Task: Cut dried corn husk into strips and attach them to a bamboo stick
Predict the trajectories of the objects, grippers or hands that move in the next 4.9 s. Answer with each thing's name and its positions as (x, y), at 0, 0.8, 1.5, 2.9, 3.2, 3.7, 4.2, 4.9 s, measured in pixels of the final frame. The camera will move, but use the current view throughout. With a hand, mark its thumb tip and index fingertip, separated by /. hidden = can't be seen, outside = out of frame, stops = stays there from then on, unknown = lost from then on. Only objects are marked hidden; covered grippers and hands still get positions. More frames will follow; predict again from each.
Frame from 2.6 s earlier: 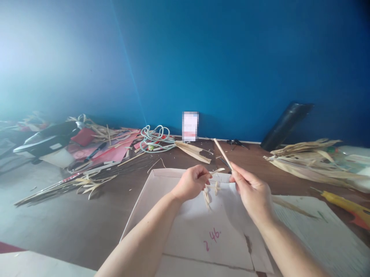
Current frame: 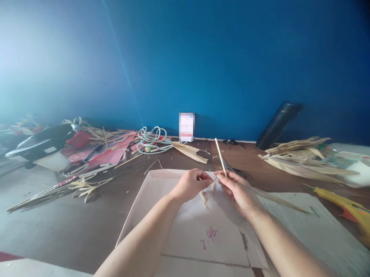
thin bamboo stick: (221, 158) (216, 159) (203, 166) (201, 169) (201, 169) (204, 168) (205, 162) (205, 165)
small corn husk strip: (214, 182) (211, 169) (213, 171) (215, 174) (213, 175) (212, 176) (213, 175) (214, 172)
right hand: (220, 174)/(216, 175) (224, 172)/(215, 171) (214, 179)/(206, 174) (213, 180)/(207, 173) (215, 181)/(208, 172) (216, 179)/(209, 171) (222, 178)/(214, 167) (214, 178)/(208, 172)

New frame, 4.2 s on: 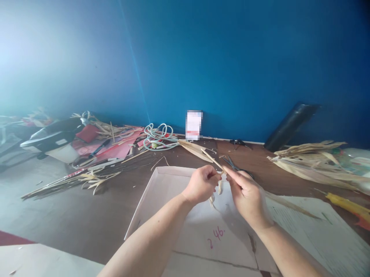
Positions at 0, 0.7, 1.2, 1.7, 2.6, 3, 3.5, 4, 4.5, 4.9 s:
thin bamboo stick: (214, 161) (213, 164) (225, 154) (211, 165) (213, 164) (214, 164) (209, 166) (213, 167) (222, 156) (217, 164)
right hand: (231, 178)/(223, 166) (223, 177)/(216, 171) (235, 171)/(231, 164) (223, 178)/(216, 172) (225, 176)/(219, 169) (226, 177)/(220, 171) (229, 180)/(220, 170) (226, 177)/(220, 172) (233, 171)/(229, 165) (231, 177)/(229, 162)

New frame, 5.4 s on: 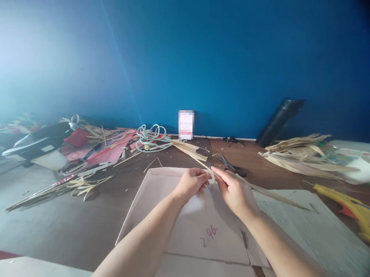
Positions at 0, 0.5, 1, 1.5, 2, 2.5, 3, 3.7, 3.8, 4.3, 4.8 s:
thin bamboo stick: (205, 166) (207, 164) (211, 156) (214, 156) (214, 156) (215, 154) (208, 161) (207, 162) (205, 167) (206, 167) (210, 158)
small corn husk strip: (212, 175) (212, 175) (204, 178) (206, 181) hidden hidden hidden hidden hidden hidden hidden
small corn husk strip: hidden hidden hidden hidden hidden (207, 174) (215, 168) (216, 169) (216, 169) (212, 171) (213, 165)
left hand: (211, 174)/(210, 179) (209, 176)/(208, 180) (201, 175)/(203, 180) (202, 174)/(202, 173) (214, 192)/(211, 191) (205, 174)/(206, 175) (210, 171)/(208, 175) (213, 174)/(212, 177) (212, 174)/(211, 179) (208, 174)/(209, 177) (204, 171)/(205, 168)
right hand: (219, 177)/(212, 168) (218, 172)/(214, 168) (222, 169)/(219, 166) (224, 170)/(220, 167) (225, 169)/(220, 166) (224, 169)/(220, 167) (219, 172)/(213, 168) (218, 173)/(212, 171) (215, 175)/(210, 171) (215, 175)/(211, 169) (219, 172)/(213, 169)

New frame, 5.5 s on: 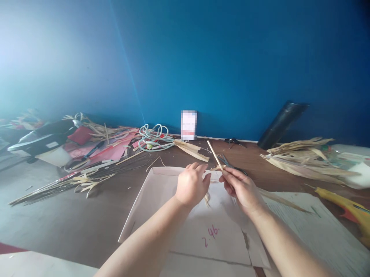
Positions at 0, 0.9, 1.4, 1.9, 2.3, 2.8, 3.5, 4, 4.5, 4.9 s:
thin bamboo stick: (216, 157) (207, 169) (207, 168) (207, 167) (212, 157) (206, 164) (209, 161) (213, 159) (206, 166) (209, 163)
small corn husk strip: (212, 171) (218, 172) (216, 180) (214, 178) (216, 173) (214, 173) (215, 168) (215, 173) (214, 168) (213, 174)
left hand: (209, 174)/(209, 167) (214, 176)/(214, 179) (218, 175)/(216, 181) (213, 175)/(210, 180) (213, 175)/(212, 179) (211, 174)/(211, 178) (210, 174)/(209, 178) (208, 177)/(210, 179) (208, 173)/(209, 177) (210, 173)/(210, 177)
right hand: (224, 171)/(220, 169) (216, 177)/(210, 171) (219, 176)/(212, 171) (219, 176)/(212, 169) (224, 171)/(220, 165) (217, 176)/(212, 168) (221, 173)/(217, 163) (225, 171)/(221, 164) (216, 177)/(210, 170) (217, 176)/(210, 173)

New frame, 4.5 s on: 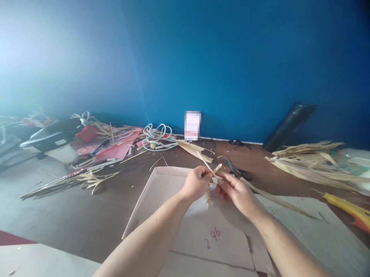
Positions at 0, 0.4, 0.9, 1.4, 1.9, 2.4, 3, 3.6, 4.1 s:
thin bamboo stick: (209, 167) (212, 164) (214, 165) (211, 166) (217, 161) (228, 157) (215, 165) stops
small corn husk strip: (217, 169) (216, 175) (216, 165) (218, 172) (219, 174) (215, 167) (211, 183) hidden hidden
left hand: (211, 175)/(211, 178) (213, 175)/(213, 178) (211, 171)/(212, 175) (215, 175)/(212, 180) (216, 177)/(213, 182) (208, 172)/(209, 176) (201, 177)/(198, 182) (213, 193)/(211, 192) (209, 188)/(209, 189)
right hand: (219, 179)/(213, 171) (220, 177)/(213, 174) (223, 176)/(215, 177) (220, 178)/(214, 172) (227, 175)/(223, 167) (234, 170)/(232, 163) (224, 176)/(219, 171) stops

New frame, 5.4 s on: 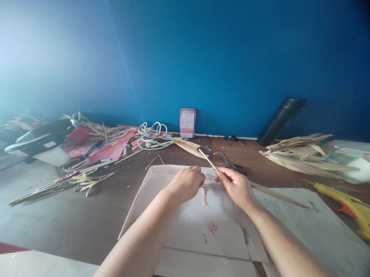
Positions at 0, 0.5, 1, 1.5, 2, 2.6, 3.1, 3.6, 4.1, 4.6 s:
thin bamboo stick: (209, 161) (210, 160) (211, 167) (213, 162) (212, 166) (212, 168) (210, 167) (207, 166) (215, 162) (220, 153)
left hand: (200, 182)/(202, 184) (197, 180)/(200, 182) (202, 172)/(201, 174) (195, 157)/(195, 154) (189, 137)/(191, 123) (188, 136)/(188, 122) (186, 138)/(182, 125) (180, 152)/(177, 144) (203, 170)/(207, 169) (206, 170)/(206, 174)
right hand: (218, 172)/(214, 169) (219, 172)/(214, 169) (214, 177)/(210, 169) (216, 175)/(213, 176) (215, 173)/(215, 181) (214, 174)/(215, 181) (214, 174)/(212, 179) (215, 177)/(211, 180) (219, 174)/(218, 179) (227, 168)/(219, 166)

